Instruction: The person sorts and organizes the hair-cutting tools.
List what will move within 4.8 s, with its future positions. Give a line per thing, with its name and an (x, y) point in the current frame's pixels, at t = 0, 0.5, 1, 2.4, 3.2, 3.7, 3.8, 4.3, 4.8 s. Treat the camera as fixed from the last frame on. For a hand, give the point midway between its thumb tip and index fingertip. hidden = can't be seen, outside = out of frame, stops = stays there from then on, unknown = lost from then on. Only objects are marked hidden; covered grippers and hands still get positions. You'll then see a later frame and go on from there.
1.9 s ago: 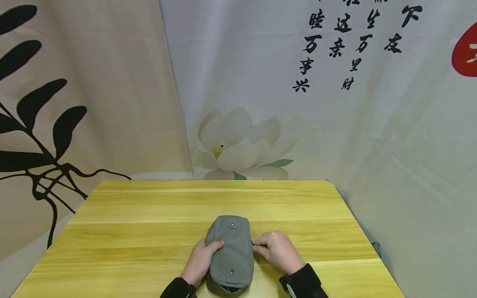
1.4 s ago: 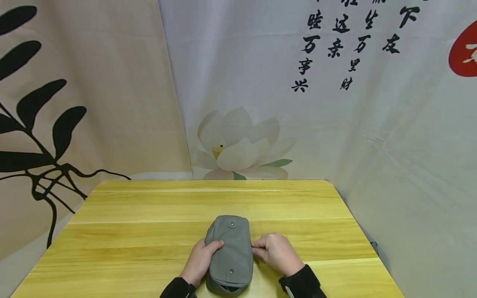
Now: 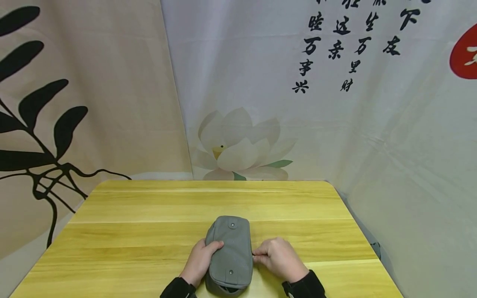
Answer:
left hand: (219, 238) (218, 238) (218, 238) (231, 237) (230, 235) (230, 234) (235, 240) (232, 254) (232, 254)
right hand: (248, 256) (248, 261) (250, 263) (248, 269) (245, 280) (253, 250) (253, 247) (252, 249) (253, 255)

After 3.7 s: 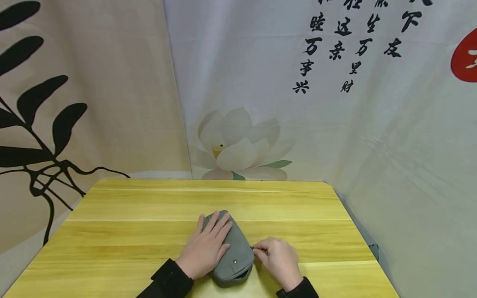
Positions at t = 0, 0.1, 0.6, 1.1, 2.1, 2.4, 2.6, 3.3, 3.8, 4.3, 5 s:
gray zippered tool case: (227, 248) (226, 246) (226, 247) (227, 247) (224, 244) (223, 244) (223, 243) (220, 239) (220, 239) (222, 236) (224, 237)
left hand: (228, 234) (233, 240) (230, 254) (230, 253) (231, 249) (231, 248) (231, 248) (229, 241) (229, 241) (211, 235) (211, 237)

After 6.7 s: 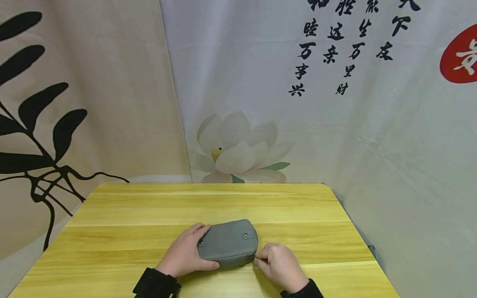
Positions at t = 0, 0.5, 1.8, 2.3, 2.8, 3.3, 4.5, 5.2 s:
right hand: (253, 261) (249, 260) (245, 264) (245, 265) (241, 270) (238, 271) stops

